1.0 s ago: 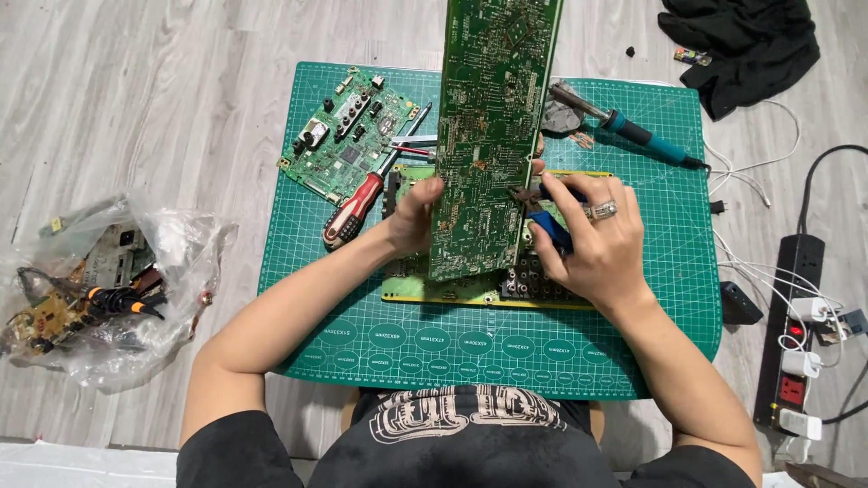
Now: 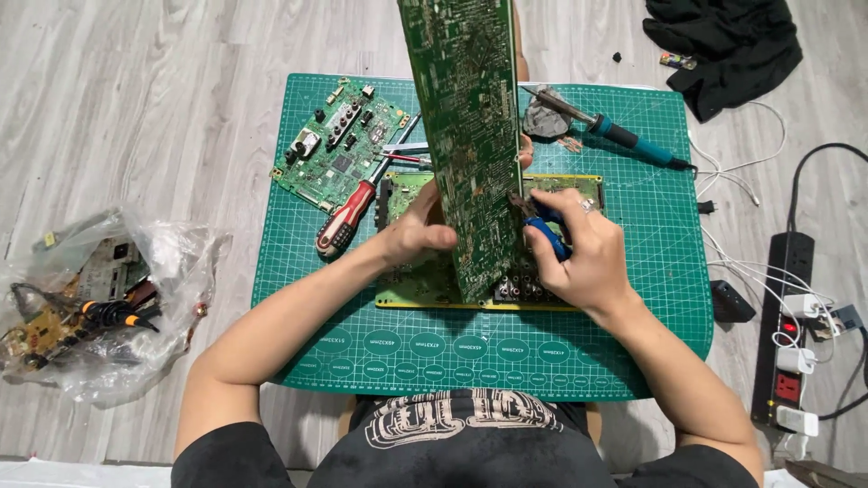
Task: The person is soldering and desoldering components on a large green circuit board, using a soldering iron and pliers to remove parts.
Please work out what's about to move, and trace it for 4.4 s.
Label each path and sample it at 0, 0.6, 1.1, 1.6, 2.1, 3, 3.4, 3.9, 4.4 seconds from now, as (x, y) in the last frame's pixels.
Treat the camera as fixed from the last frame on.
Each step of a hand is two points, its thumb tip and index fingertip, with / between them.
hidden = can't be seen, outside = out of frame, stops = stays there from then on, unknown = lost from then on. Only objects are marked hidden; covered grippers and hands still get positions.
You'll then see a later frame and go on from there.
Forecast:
long green circuit board: (473, 129) (496, 134) (490, 128) (472, 134) (457, 132) (469, 140) (470, 139) (483, 143) (480, 141)
blue-handled cutting pliers: (541, 222) (538, 237) (543, 219) (542, 217) (541, 219) (545, 223) (549, 226) (550, 231) (559, 226)
left hand: (460, 246)/(510, 158) (433, 231)/(519, 169) (436, 192)/(509, 172) (462, 232)/(509, 151) (499, 266)/(508, 145) (476, 244)/(520, 152) (469, 251)/(513, 148) (453, 242)/(518, 159) (467, 242)/(513, 154)
right hand: (526, 226)/(531, 193) (558, 211)/(527, 206) (523, 225)/(549, 187) (523, 224)/(545, 183) (525, 224)/(540, 186) (531, 222)/(537, 187) (536, 226)/(531, 200) (561, 222)/(538, 213) (544, 222)/(538, 198)

